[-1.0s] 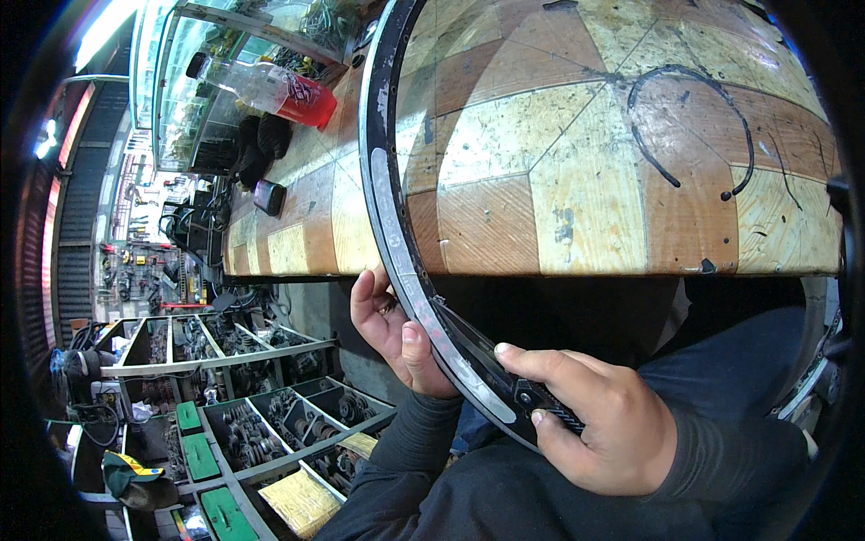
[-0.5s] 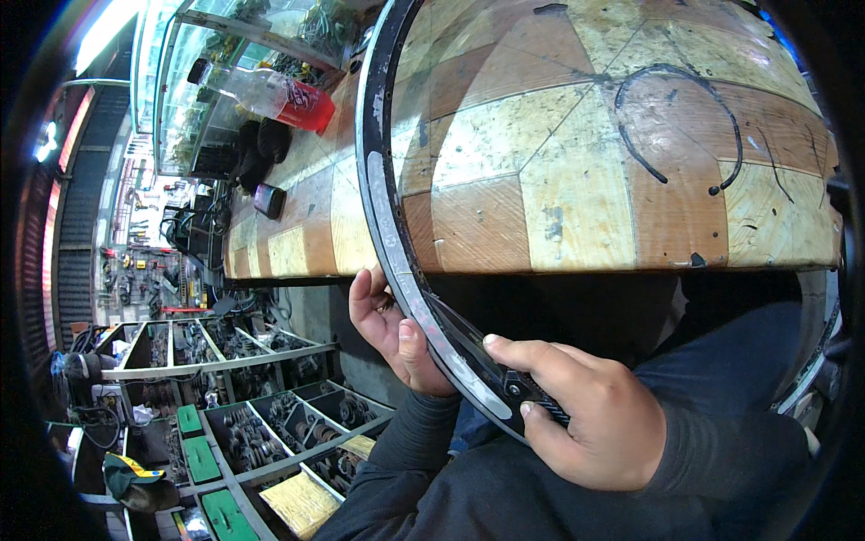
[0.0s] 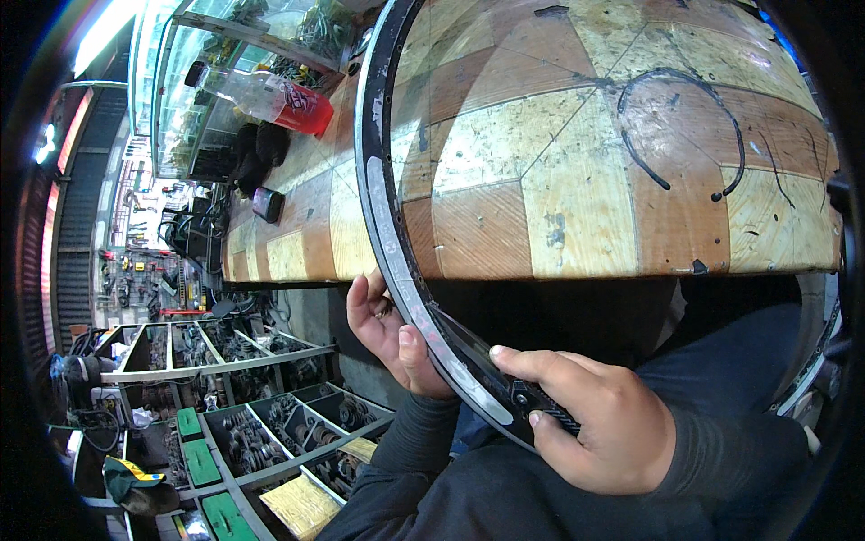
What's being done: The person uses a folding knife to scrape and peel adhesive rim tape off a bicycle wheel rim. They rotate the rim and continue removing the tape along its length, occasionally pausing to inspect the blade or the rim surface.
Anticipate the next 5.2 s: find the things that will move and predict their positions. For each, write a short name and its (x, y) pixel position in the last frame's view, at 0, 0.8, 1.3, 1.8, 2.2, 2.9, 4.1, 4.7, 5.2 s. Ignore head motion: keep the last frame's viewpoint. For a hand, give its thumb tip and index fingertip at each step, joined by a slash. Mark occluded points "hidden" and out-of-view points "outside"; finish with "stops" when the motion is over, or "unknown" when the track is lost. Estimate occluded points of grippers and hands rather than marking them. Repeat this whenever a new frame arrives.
black and silver bicycle wheel rim: (380, 193) (371, 185) (375, 185) (372, 187) (373, 186) (373, 189) (396, 216) (280, 280) (126, 484)
black folding knife: (514, 388) (538, 366) (538, 364) (526, 376) (524, 378) (542, 363) hidden hidden hidden
left hand: (405, 327)/(348, 273) (401, 331)/(347, 272) (404, 330)/(343, 275) (399, 333)/(347, 275) (400, 331)/(348, 275) (398, 332)/(347, 276) (551, 409)/(532, 360) (480, 428)/(425, 383) (187, 502)/(161, 483)
right hand: (539, 414)/(506, 352) (564, 397)/(524, 339) (559, 391)/(518, 338) (549, 395)/(507, 341) (550, 398)/(506, 338) (560, 385)/(524, 334) unknown

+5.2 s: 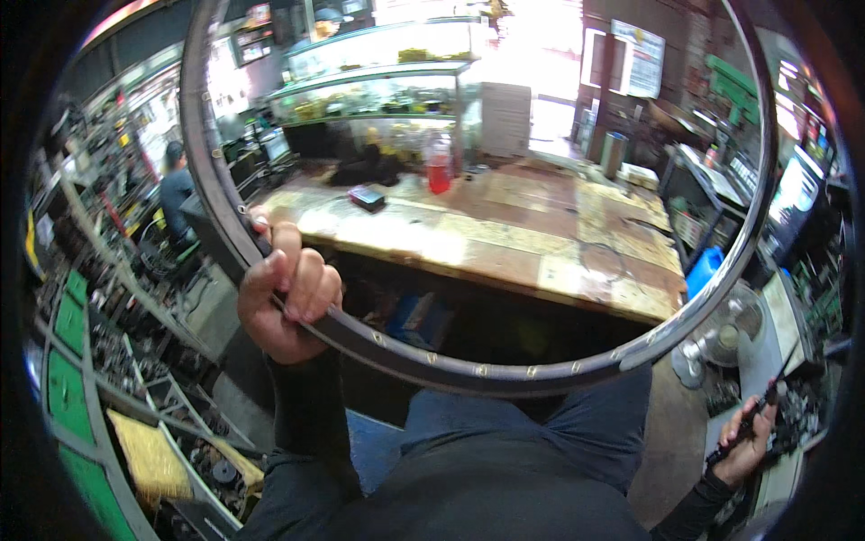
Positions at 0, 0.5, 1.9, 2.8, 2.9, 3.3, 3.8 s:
black and silver bicycle wheel rim: (207, 169) (60, 243) hidden hidden hidden hidden hidden
black folding knife: (752, 417) (692, 294) (345, 164) (175, 195) (169, 195) (150, 205) (146, 210)
left hand: (268, 255)/(259, 219) (137, 282)/(128, 279) (55, 175)/(42, 183) unknown
right hand: (758, 415)/(773, 381) (698, 289)/(687, 264) (353, 172)/(346, 166) (178, 196)/(179, 197) (171, 198)/(172, 198) (152, 205)/(152, 206) (146, 212)/(145, 213)

